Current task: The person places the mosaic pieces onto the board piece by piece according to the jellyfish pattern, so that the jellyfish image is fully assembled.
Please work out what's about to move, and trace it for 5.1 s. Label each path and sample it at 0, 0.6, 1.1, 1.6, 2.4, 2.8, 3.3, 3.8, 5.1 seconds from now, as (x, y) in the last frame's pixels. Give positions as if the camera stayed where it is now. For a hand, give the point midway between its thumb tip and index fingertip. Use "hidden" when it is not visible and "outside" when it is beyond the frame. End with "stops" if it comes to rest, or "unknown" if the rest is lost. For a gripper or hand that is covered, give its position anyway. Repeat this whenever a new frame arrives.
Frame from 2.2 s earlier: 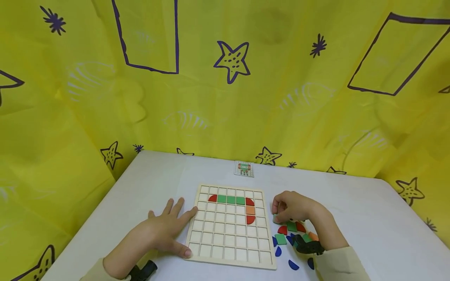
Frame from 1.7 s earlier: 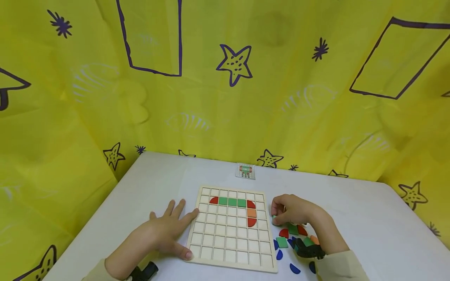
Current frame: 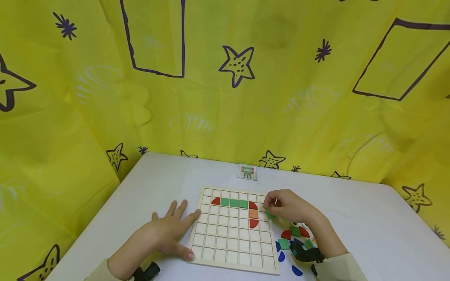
green square tile: (271, 215) (265, 213) (262, 214) (256, 209) (250, 215) (246, 217) (243, 222) stops
right hand: (270, 210) (266, 209) (261, 209) (258, 207) (254, 213) (251, 215) (247, 221) (247, 224) (286, 216)

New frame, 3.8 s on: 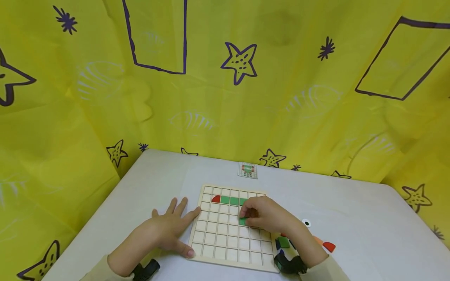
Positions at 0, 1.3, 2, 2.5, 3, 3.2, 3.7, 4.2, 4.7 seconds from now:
green square tile: (295, 229) (295, 229) (289, 225) (283, 219) (270, 213) (265, 211) (249, 200) (244, 201) (236, 208)
right hand: (247, 222) (286, 214) (291, 227) (285, 219) (272, 212) (268, 211) (253, 199) (246, 200) (239, 209)

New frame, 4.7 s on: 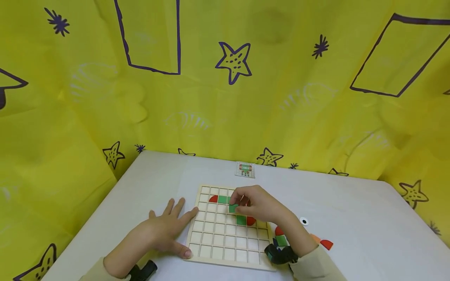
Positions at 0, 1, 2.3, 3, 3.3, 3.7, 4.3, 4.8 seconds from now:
green square tile: (233, 208) (231, 219) stops
green square tile: (281, 240) (281, 240) (280, 240) (280, 239) (278, 237) (280, 238) (275, 229) (261, 216)
right hand: (236, 209) (236, 219) (281, 240) (281, 243) (281, 241) (283, 242) (277, 229) (261, 216)

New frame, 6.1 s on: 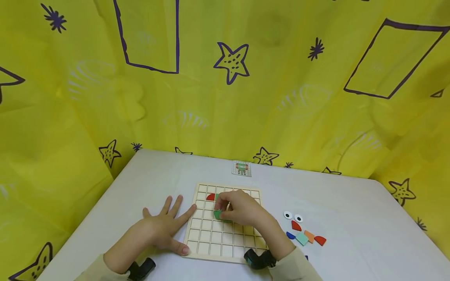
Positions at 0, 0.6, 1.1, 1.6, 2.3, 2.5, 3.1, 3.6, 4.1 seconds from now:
red quarter-circle tile: (277, 226) (277, 226) (277, 226) (277, 226) (277, 226) (277, 226) (274, 226) (272, 217) (270, 206)
right hand: (222, 215) (222, 215) (221, 217) (223, 220) (267, 211) (277, 221) (276, 228) (274, 221) (269, 213)

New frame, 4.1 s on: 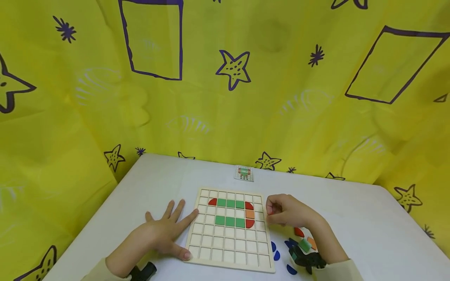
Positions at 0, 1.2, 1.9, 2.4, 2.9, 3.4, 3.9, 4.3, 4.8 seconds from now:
red quarter-circle tile: (271, 212) (236, 202) (215, 198) (214, 204) (212, 208) (208, 215) stops
right hand: (271, 219) (240, 202) (219, 199) (218, 205) (215, 210) (212, 215) (212, 216) (214, 215) (210, 220)

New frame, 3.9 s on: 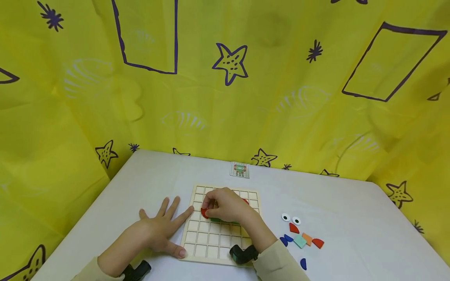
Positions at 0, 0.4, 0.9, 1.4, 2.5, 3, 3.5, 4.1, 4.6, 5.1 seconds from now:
green square tile: (300, 241) (300, 241) (300, 241) (300, 241) (300, 241) (301, 241) (294, 237) (289, 230) stops
orange square tile: (307, 239) (307, 239) (307, 239) (307, 239) (307, 239) (307, 239) (307, 239) (307, 239) (301, 233) (298, 226)
right hand: (208, 213) (210, 212) (206, 217) (207, 219) (282, 204) (295, 230) (296, 236) (297, 225) (305, 232) (301, 230)

